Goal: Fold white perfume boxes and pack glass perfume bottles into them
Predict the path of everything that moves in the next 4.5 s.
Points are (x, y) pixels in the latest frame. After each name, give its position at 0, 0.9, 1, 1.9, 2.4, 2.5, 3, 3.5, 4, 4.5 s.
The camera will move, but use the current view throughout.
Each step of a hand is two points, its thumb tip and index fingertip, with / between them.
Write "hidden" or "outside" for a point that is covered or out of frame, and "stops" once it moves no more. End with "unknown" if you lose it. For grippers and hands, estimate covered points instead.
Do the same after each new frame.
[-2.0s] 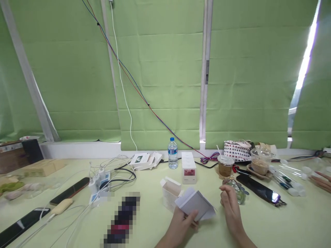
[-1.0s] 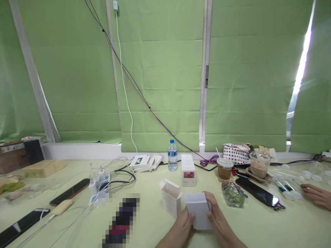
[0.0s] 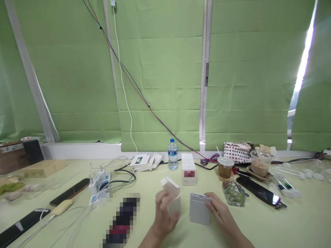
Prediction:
white cardboard insert: (200, 209) (203, 188) (195, 185) (188, 178) (187, 180) (187, 180) (187, 179) (184, 181) (181, 184) (182, 187)
white perfume box with red picture: (172, 196) (183, 201) (187, 205) (184, 200) (185, 202) (184, 202) (185, 203) (185, 203) (184, 202) (184, 199)
left hand: (174, 208)/(171, 196) (182, 213)/(176, 186) (183, 215)/(179, 189) (180, 206)/(174, 185) (178, 207)/(173, 190) (178, 205)/(173, 189) (179, 205)/(172, 190) (181, 207)/(173, 186) (181, 206)/(172, 187) (180, 201)/(175, 190)
right hand: (209, 201)/(204, 205) (218, 184)/(211, 180) (211, 177)/(204, 179) (197, 167)/(192, 168) (194, 170)/(189, 173) (193, 170)/(189, 173) (193, 169)/(191, 175) (191, 174)/(187, 179) (187, 178)/(186, 185) (191, 188)/(190, 196)

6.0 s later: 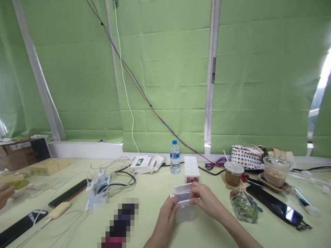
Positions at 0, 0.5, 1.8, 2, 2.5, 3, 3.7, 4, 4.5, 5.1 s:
white perfume box with red picture: (185, 209) (185, 205) (182, 202) stops
pink glass perfume bottle: hidden hidden (224, 190) (213, 199) (220, 225) (217, 224) (217, 225) (210, 218) stops
gold bottle cap: hidden hidden hidden hidden hidden hidden hidden hidden (239, 229) (249, 227)
left hand: (179, 202)/(182, 205) (177, 202)/(180, 202) (176, 203)/(176, 193) (174, 208)/(168, 192) (216, 236)/(219, 210) (213, 234)/(218, 218) (217, 230)/(218, 218) (211, 220)/(211, 209) stops
right hand: (192, 201)/(191, 203) (241, 180)/(236, 178) (216, 180)/(215, 175) (211, 192)/(214, 192) (249, 189)/(240, 185) (242, 188)/(243, 187) (255, 187)/(251, 185) (247, 214)/(240, 207) (239, 228)/(232, 218) (248, 226)/(240, 218)

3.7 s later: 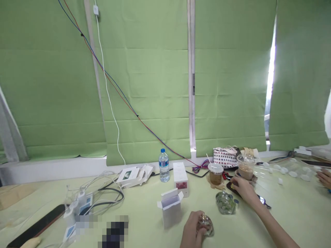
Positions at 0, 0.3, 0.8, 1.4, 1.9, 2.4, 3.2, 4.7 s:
pink glass perfume bottle: (206, 225) (199, 220) (200, 220) (201, 220) (202, 224) (206, 236) (206, 238) (208, 232)
gold bottle cap: hidden hidden (223, 223) (230, 220) (232, 222) (232, 222) (232, 222) (224, 214)
small gold spray nozzle: hidden hidden hidden (221, 229) (214, 222) (207, 215) stops
left hand: (206, 229)/(207, 217) (201, 222)/(200, 211) (199, 223)/(200, 210) (199, 223)/(201, 211) (202, 226)/(201, 212) (207, 230)/(209, 223) (209, 232)/(208, 224) (210, 236)/(206, 220)
right hand: (233, 184)/(231, 183) (228, 209)/(223, 204) (224, 223)/(218, 215) (230, 220)/(224, 213) (218, 229)/(213, 232) (209, 211)/(204, 211) (207, 213)/(205, 213) (222, 214)/(219, 209)

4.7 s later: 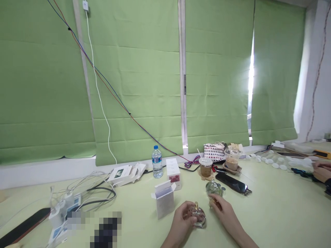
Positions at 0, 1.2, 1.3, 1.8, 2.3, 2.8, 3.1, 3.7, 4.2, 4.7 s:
white cardboard insert: (164, 192) (164, 192) (164, 192) (164, 192) (164, 191) (172, 193) (182, 201) (177, 202) hidden hidden
white perfume box with red picture: (165, 203) (165, 203) (165, 203) (165, 203) (165, 202) (173, 205) (182, 209) (178, 211) stops
pink glass perfume bottle: (198, 217) (197, 217) (198, 218) (196, 216) (196, 217) (190, 195) (185, 185) (184, 192) (179, 198) (176, 198)
gold bottle cap: (212, 200) (198, 203) (197, 204) (196, 205) (196, 207) (195, 181) (190, 170) (190, 181) (184, 190) (182, 192)
left hand: (200, 220)/(196, 208) (200, 218)/(190, 206) (200, 218)/(190, 206) (199, 217)/(191, 208) (165, 203)/(158, 195) (172, 208)/(162, 191) (174, 219)/(173, 199) (175, 213)/(170, 196) (178, 211)/(171, 198) (178, 212)/(169, 200)

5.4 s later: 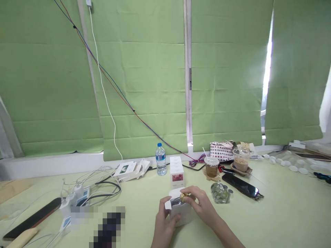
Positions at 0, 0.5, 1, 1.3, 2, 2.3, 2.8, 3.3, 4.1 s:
left hand: (181, 212)/(172, 200) (181, 211)/(170, 200) (179, 208)/(169, 194) (179, 211)/(167, 194) (177, 210)/(171, 201) (178, 211)/(177, 206) (176, 207)/(178, 203) (177, 207)/(178, 201) (174, 207)/(172, 207)
right hand: (185, 197)/(181, 195) (182, 199)/(176, 198) (181, 206)/(178, 192) (187, 194)/(186, 200) (187, 199)/(184, 195) (192, 193)/(190, 189) (187, 198)/(182, 191) (185, 197)/(179, 200) (185, 198)/(179, 200)

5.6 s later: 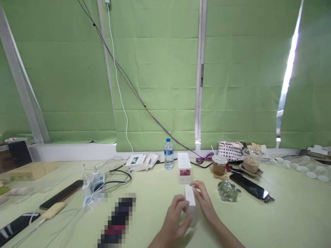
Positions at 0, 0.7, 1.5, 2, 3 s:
white perfume box with red picture: (190, 205) (188, 200) (186, 192) (185, 179) (186, 180)
left hand: (190, 216)/(192, 205) (183, 201)/(183, 191) (180, 198)/(181, 181) (184, 189)/(178, 170) (164, 183)/(160, 175)
right hand: (195, 188)/(190, 187) (197, 189)/(190, 187) (193, 200)/(189, 182) (190, 186)/(189, 169) (175, 210)/(166, 206)

